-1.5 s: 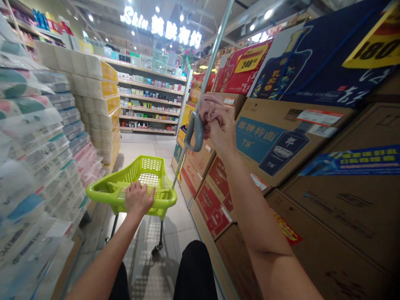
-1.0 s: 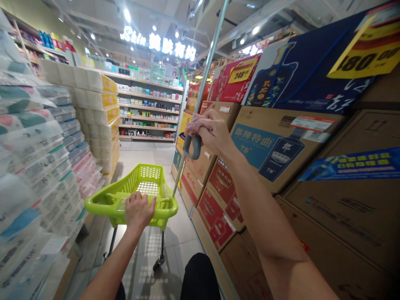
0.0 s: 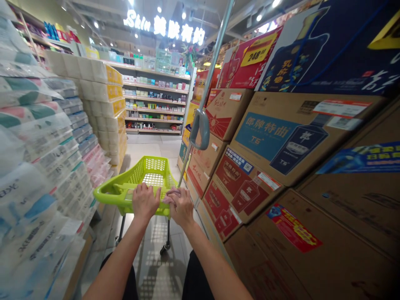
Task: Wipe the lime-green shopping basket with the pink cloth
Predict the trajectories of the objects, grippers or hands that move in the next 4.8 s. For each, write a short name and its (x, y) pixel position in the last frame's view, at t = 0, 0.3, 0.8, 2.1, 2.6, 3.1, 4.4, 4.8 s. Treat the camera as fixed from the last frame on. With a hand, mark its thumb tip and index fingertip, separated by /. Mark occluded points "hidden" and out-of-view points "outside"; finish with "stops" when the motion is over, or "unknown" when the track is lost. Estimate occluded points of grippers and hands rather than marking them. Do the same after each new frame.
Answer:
pink cloth: (172, 197) (175, 201) (181, 195) (191, 189) (194, 187) (196, 188) (185, 188) (175, 189)
left hand: (160, 189)/(152, 192) (141, 193)/(134, 189) (138, 194)/(129, 194) (158, 194)/(149, 196) (154, 194)/(145, 194) (151, 193)/(143, 193) (156, 199)/(146, 198) (153, 203)/(147, 201)
right hand: (171, 200)/(166, 199) (179, 202)/(172, 200) (185, 194)/(178, 196) (190, 191)/(185, 185) (196, 190)/(194, 183) (195, 191)/(190, 189) (183, 191)/(181, 189) (174, 193)/(173, 189)

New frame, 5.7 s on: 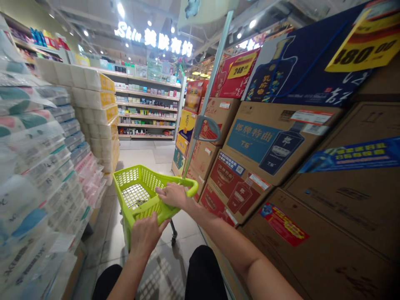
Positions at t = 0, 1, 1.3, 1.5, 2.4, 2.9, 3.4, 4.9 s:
lime-green shopping basket cart: (143, 196) (144, 194) (146, 192) (147, 192) (147, 188) (142, 190) (144, 192) (144, 180)
pink cloth: (161, 193) (168, 190) (157, 196) (171, 187) (170, 185) (170, 189) (175, 192) (166, 194)
left hand: (168, 218)/(154, 222) (167, 218)/(155, 222) (169, 216)/(157, 220) (169, 217)/(157, 220) (167, 208)/(154, 212) (162, 207)/(150, 210) (159, 210)/(146, 211) (147, 205)/(147, 200)
right hand: (162, 193)/(165, 194) (166, 189)/(172, 192) (159, 199)/(159, 199) (170, 187)/(173, 191) (169, 189)/(169, 187) (170, 194)/(170, 189) (174, 196)/(173, 190) (159, 197)/(163, 191)

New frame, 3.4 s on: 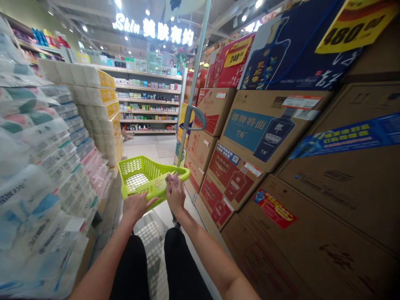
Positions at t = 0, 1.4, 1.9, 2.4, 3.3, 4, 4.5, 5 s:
lime-green shopping basket cart: (143, 180) (143, 170) (143, 170) (143, 170) (143, 172) (142, 176) (139, 178) (134, 178)
pink cloth: (171, 180) (163, 183) (168, 183) (172, 183) (175, 176) (182, 168) (164, 181) (165, 177)
left hand: (156, 195)/(145, 198) (146, 192)/(146, 189) (143, 192)/(146, 189) (143, 192)/(147, 189) (144, 195)/(147, 191) (153, 198)/(153, 189) (153, 201)/(149, 201) (164, 202)/(158, 199)
right hand: (170, 183)/(170, 179) (157, 186)/(161, 180) (168, 179)/(167, 177) (179, 174)/(172, 181) (179, 168)/(178, 167) (179, 166)/(180, 167) (164, 181)/(161, 180) (163, 181)/(164, 183)

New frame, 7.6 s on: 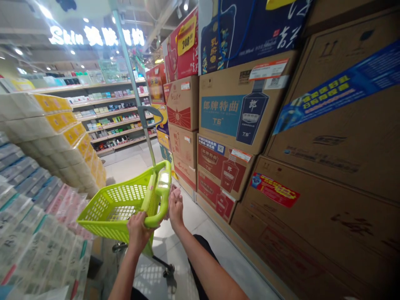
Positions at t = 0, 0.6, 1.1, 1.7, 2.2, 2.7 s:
lime-green shopping basket cart: (125, 210) (123, 209) (122, 208) (121, 211) (119, 215) (118, 222)
pink cloth: (174, 195) (169, 208) (169, 214) (169, 218) (173, 209) (160, 209)
left hand: (153, 223)/(148, 221) (151, 221)/(147, 220) (151, 219)/(150, 216) (152, 216)/(155, 210) (149, 222)/(145, 214) (157, 218)/(155, 213)
right hand: (174, 194)/(172, 191) (172, 192)/(165, 202) (170, 199)/(165, 210) (168, 207)/(164, 208) (162, 216)/(164, 208) (164, 212)/(164, 203)

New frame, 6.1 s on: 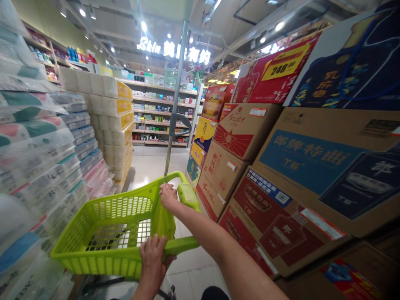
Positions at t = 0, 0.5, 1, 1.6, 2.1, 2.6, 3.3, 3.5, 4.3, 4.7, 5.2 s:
lime-green shopping basket cart: (122, 229) (124, 231) (126, 234) (133, 233) (140, 235) (139, 241) (147, 233) (149, 232) (155, 228) stops
pink cloth: (165, 189) (168, 190) (193, 216) (170, 227) (189, 225) (191, 227) (186, 229) (177, 234) (157, 256) (150, 263) (170, 237)
left hand: (167, 250)/(167, 242) (171, 245)/(169, 238) (178, 236)/(171, 223) (161, 235)/(159, 233) (171, 235)/(169, 239) (164, 241)/(167, 238) (157, 259)/(160, 252) (152, 258)/(155, 252) (145, 274)/(149, 271) (138, 284)/(145, 274) (129, 288)/(143, 271)
right hand: (164, 196)/(165, 187) (163, 194)/(166, 192) (197, 219)/(196, 218) (176, 237)/(170, 223) (194, 232)/(191, 220) (195, 237)/(190, 225) (190, 237)/(186, 228) (186, 240)/(183, 232) (167, 254)/(165, 249) (157, 264)/(157, 258) (166, 253)/(170, 242)

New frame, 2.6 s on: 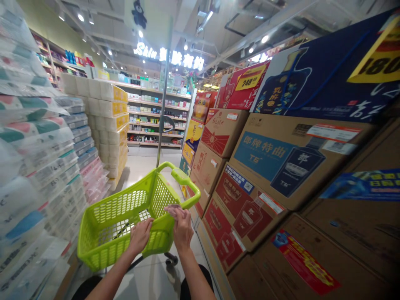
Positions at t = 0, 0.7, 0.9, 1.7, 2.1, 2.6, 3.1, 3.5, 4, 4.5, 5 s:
lime-green shopping basket cart: (130, 222) (137, 216) (139, 215) (144, 212) (142, 212) (143, 212) (140, 215) (139, 218) (132, 225) (133, 224) (132, 220)
pink cloth: (174, 210) (169, 211) (162, 216) (145, 233) (138, 238) (156, 219) (163, 215) (168, 215) (173, 216) (187, 208) (170, 223)
left hand: (151, 221)/(154, 220) (144, 235)/(147, 231) (140, 234)/(143, 231) (134, 246)/(137, 245) (128, 254)/(134, 248) (120, 257)/(133, 246) (135, 242)/(144, 228) (122, 250)/(135, 236) (153, 234)/(157, 225) (157, 230)/(164, 220) (157, 228)/(160, 219)
right hand: (176, 217)/(173, 208) (172, 218)/(170, 211) (169, 220)/(167, 214) (153, 231)/(151, 227) (144, 238)/(144, 234) (152, 230)/(156, 223) (165, 219)/(164, 215) (174, 218)/(172, 215) (179, 219)/(177, 216) (188, 218)/(189, 208) (176, 226)/(174, 218)

